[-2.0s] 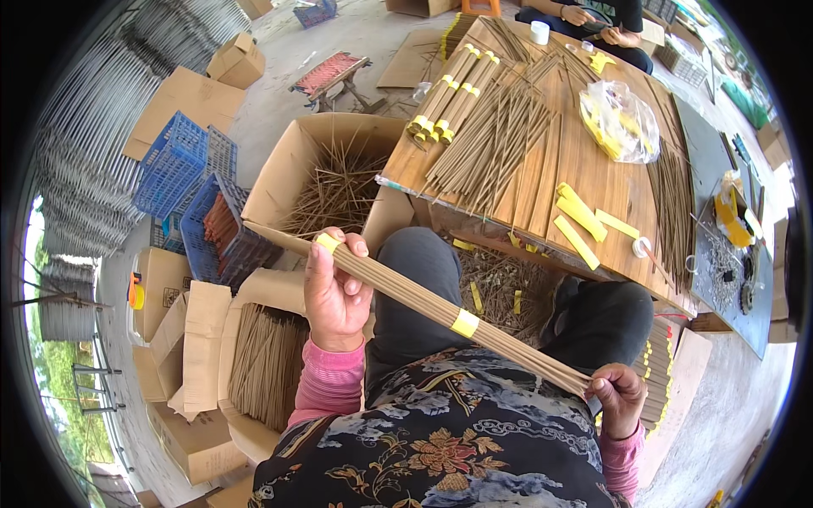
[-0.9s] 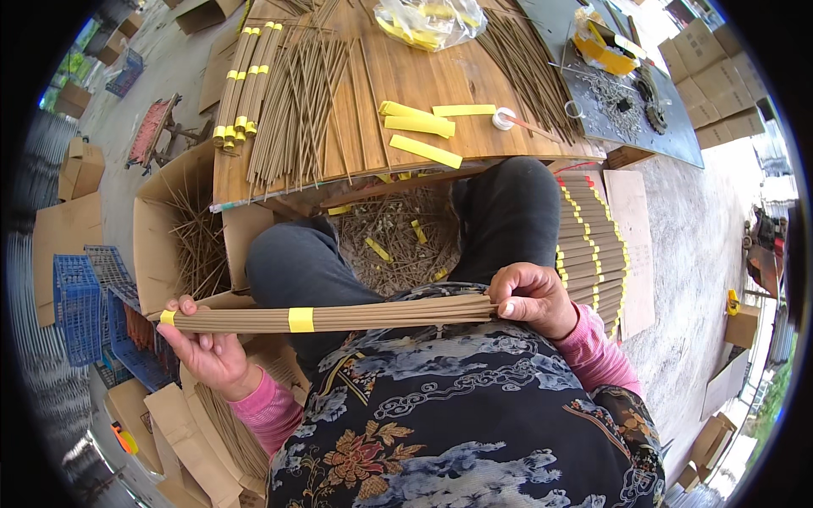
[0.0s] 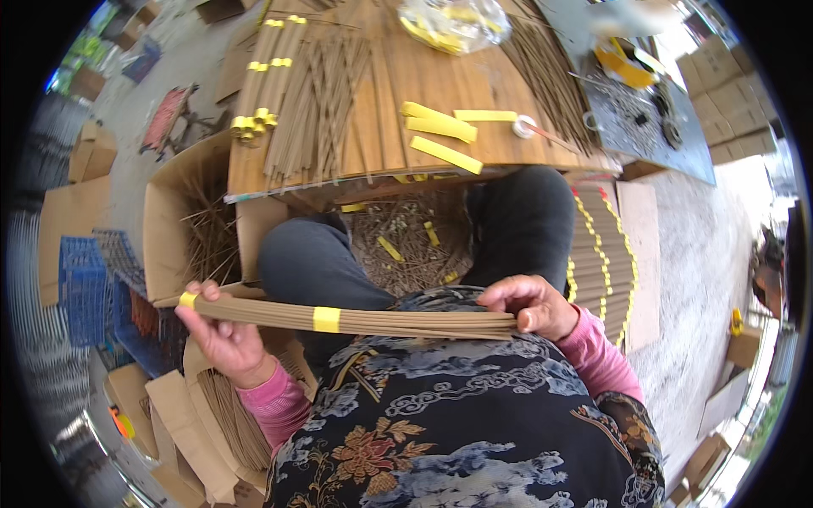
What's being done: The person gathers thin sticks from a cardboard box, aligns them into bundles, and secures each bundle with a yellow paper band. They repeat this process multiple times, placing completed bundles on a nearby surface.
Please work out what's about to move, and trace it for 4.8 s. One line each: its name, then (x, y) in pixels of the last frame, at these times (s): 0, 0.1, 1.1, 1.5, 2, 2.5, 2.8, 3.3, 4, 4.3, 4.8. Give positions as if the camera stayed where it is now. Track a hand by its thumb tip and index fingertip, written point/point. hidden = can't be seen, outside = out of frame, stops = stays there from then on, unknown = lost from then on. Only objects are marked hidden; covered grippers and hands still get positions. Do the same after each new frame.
bundle of thin brown sticks with yellow bands: (335, 320) (340, 316) (338, 318) (336, 314) (338, 223) (466, 77) (365, 174) (355, 218) (346, 221) (341, 218) (327, 208)
left hand: (179, 312)/(194, 291) (183, 305)/(201, 284) (184, 319)/(183, 293) (181, 312)/(183, 289) (174, 274)/(172, 251) (251, 282)/(230, 203) (214, 211)/(222, 94) (168, 93)/(229, 39) (177, 95)/(195, 65) (177, 87)/(196, 62) (192, 81)/(221, 48)
right hand: (525, 325)/(483, 299) (539, 324)/(496, 303) (533, 313)/(494, 305) (518, 314)/(485, 301) (424, 262)/(401, 237) (444, 55)/(416, 66) (334, 222)/(350, 221) (356, 262)/(362, 263) (346, 259)/(361, 262) (341, 259)/(354, 256) (306, 243)/(312, 226)

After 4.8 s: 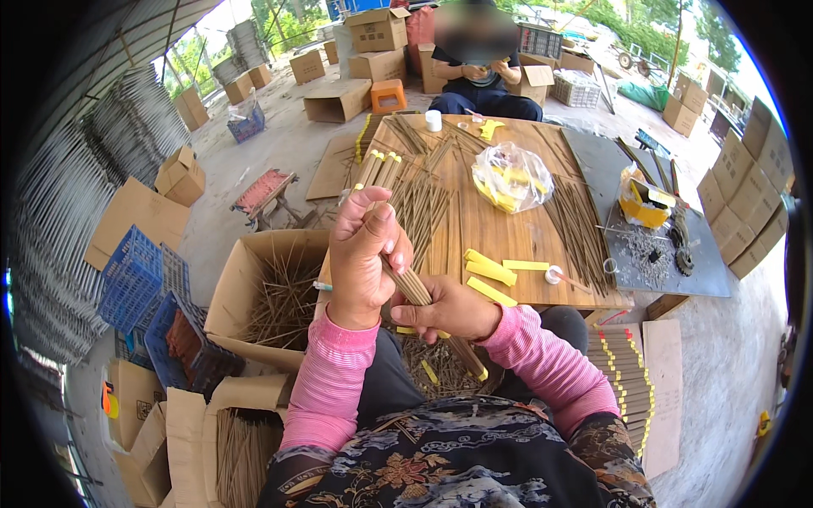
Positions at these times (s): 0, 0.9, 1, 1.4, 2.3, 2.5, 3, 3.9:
left hand: (379, 206)/(388, 192) (388, 208)/(394, 203) (392, 212)/(397, 205) (362, 207)/(388, 187) (431, 263)/(406, 213) (428, 256)/(404, 219) (394, 231)/(387, 220) (457, 290)/(429, 250)
right hand: (396, 320)/(398, 314) (396, 318)/(402, 311) (399, 315)/(403, 307) (402, 305)/(404, 294) (403, 316)/(401, 300) (407, 315)/(407, 294) (406, 307)/(408, 298) (402, 307)/(402, 290)

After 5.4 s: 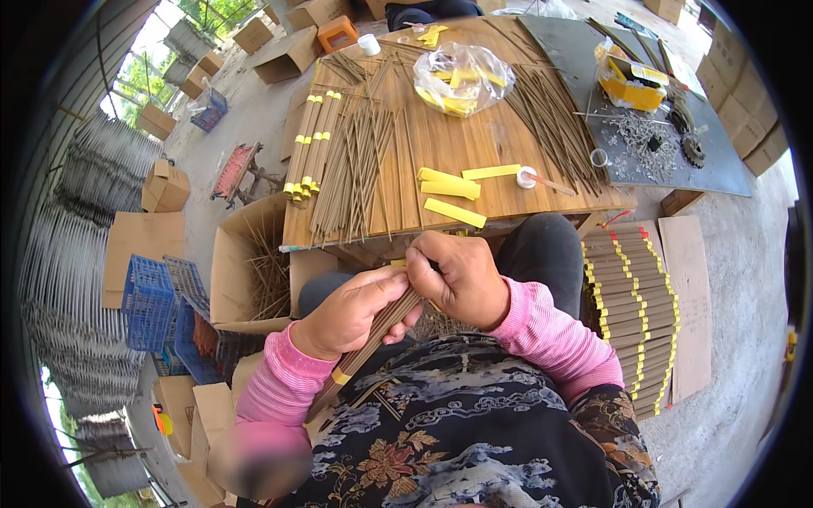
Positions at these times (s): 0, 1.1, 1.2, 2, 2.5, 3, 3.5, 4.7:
bundle of thin brown sticks with yellow bands: (366, 347) (350, 323) (350, 323) (346, 318) (344, 319) (344, 322) (345, 328) hidden
yellow paper strip: (492, 171) (492, 171) (492, 171) (472, 176) (461, 168) (460, 175) (458, 173) (465, 194)
right hand: (413, 263)/(421, 261) (448, 227)/(449, 215) (451, 227)/(451, 216) (480, 179)/(475, 173) (465, 167)/(465, 166) (449, 167)/(447, 164) (444, 161)/(434, 157) (448, 173)/(444, 172)

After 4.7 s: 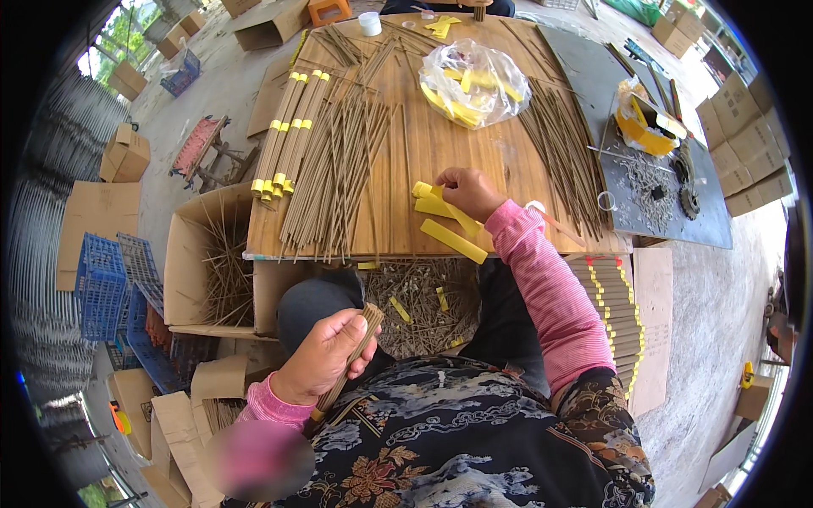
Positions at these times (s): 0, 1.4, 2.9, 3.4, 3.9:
bundle of thin brown sticks with yellow bands: hidden (340, 409) (351, 397) (372, 403) (377, 409)
yellow paper strip: (462, 218) (357, 366) (362, 361) (355, 352) (385, 375)
right hand: (446, 191)/(440, 188) (369, 366)/(366, 343) (376, 369)/(390, 350) (396, 390)/(392, 382) (413, 404)/(414, 384)

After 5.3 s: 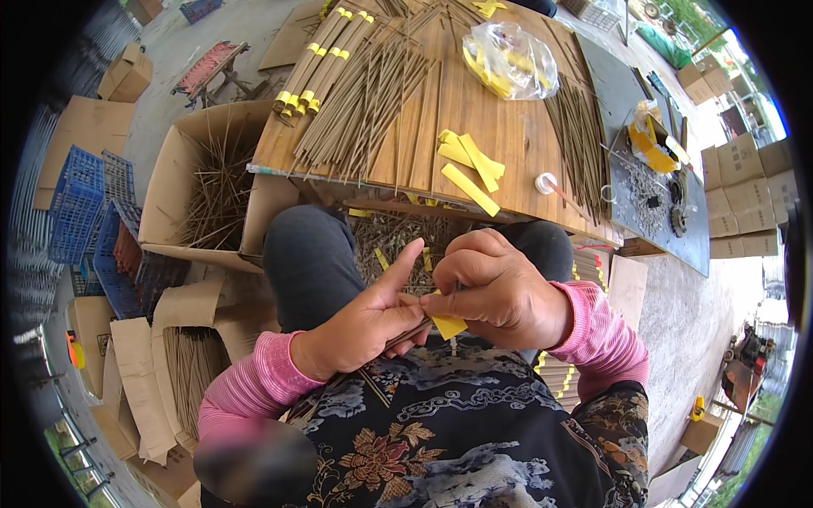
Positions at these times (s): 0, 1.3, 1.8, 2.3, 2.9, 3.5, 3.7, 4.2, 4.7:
bundle of thin brown sticks with yellow bands: (394, 340) (374, 330) (379, 329) (370, 334) (373, 335) (379, 305) (392, 298) (414, 322) (402, 337)
yellow paper strip: (446, 321) (411, 293) (396, 271) (410, 282) (412, 287) (412, 265) (396, 248) (416, 292) (425, 326)
left hand: (422, 304)/(416, 247) (396, 263)/(410, 243) (400, 280)/(401, 239) (398, 278)/(387, 231) (401, 274)/(397, 239) (399, 277)/(370, 219) (408, 284)/(372, 217) (432, 314)/(400, 235) (432, 328)/(416, 246)
right hand: (460, 316)/(432, 307) (414, 303)/(412, 263) (413, 296)/(413, 269) (416, 304)/(419, 243) (417, 298)/(415, 255) (421, 286)/(436, 257) (422, 296)/(422, 284) (442, 332)/(428, 309) (445, 331)/(433, 311)

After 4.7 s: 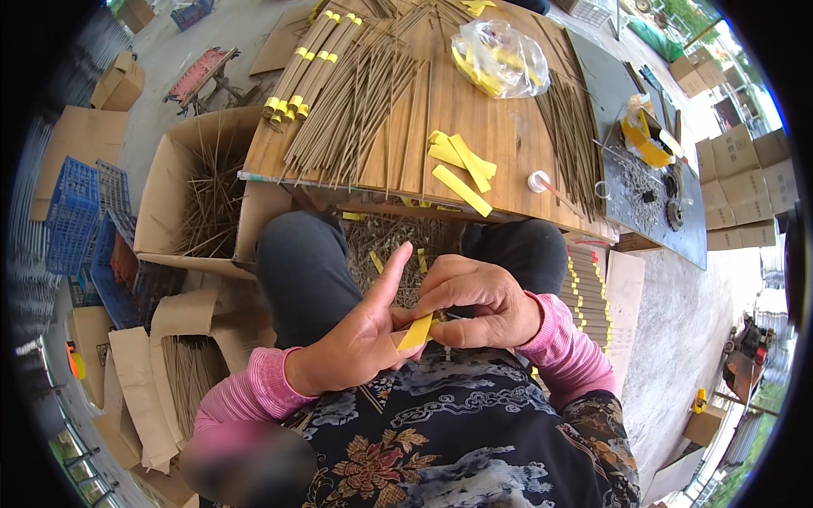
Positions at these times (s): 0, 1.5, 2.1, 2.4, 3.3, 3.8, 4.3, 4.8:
bundle of thin brown sticks with yellow bands: (394, 343) (382, 345) (417, 328) (427, 342) (443, 318) (475, 263) (485, 250) (475, 240)
yellow paper strip: (417, 331) (428, 340) (428, 316) (437, 329) (451, 323) (482, 227) (489, 215) (478, 200)
left hand: (424, 333)/(405, 251) (418, 317)/(416, 258) (421, 322)/(420, 287) (418, 322)/(432, 304) (452, 315)/(447, 309) (486, 216)/(473, 211) (495, 206)/(483, 204) (479, 188)/(472, 192)
right hand: (437, 336)/(424, 317) (463, 366)/(443, 321) (441, 335)/(448, 310) (451, 345)/(462, 325) (455, 341)/(468, 265) (566, 206)/(578, 209) (564, 197)/(569, 207) (576, 207)/(573, 215)

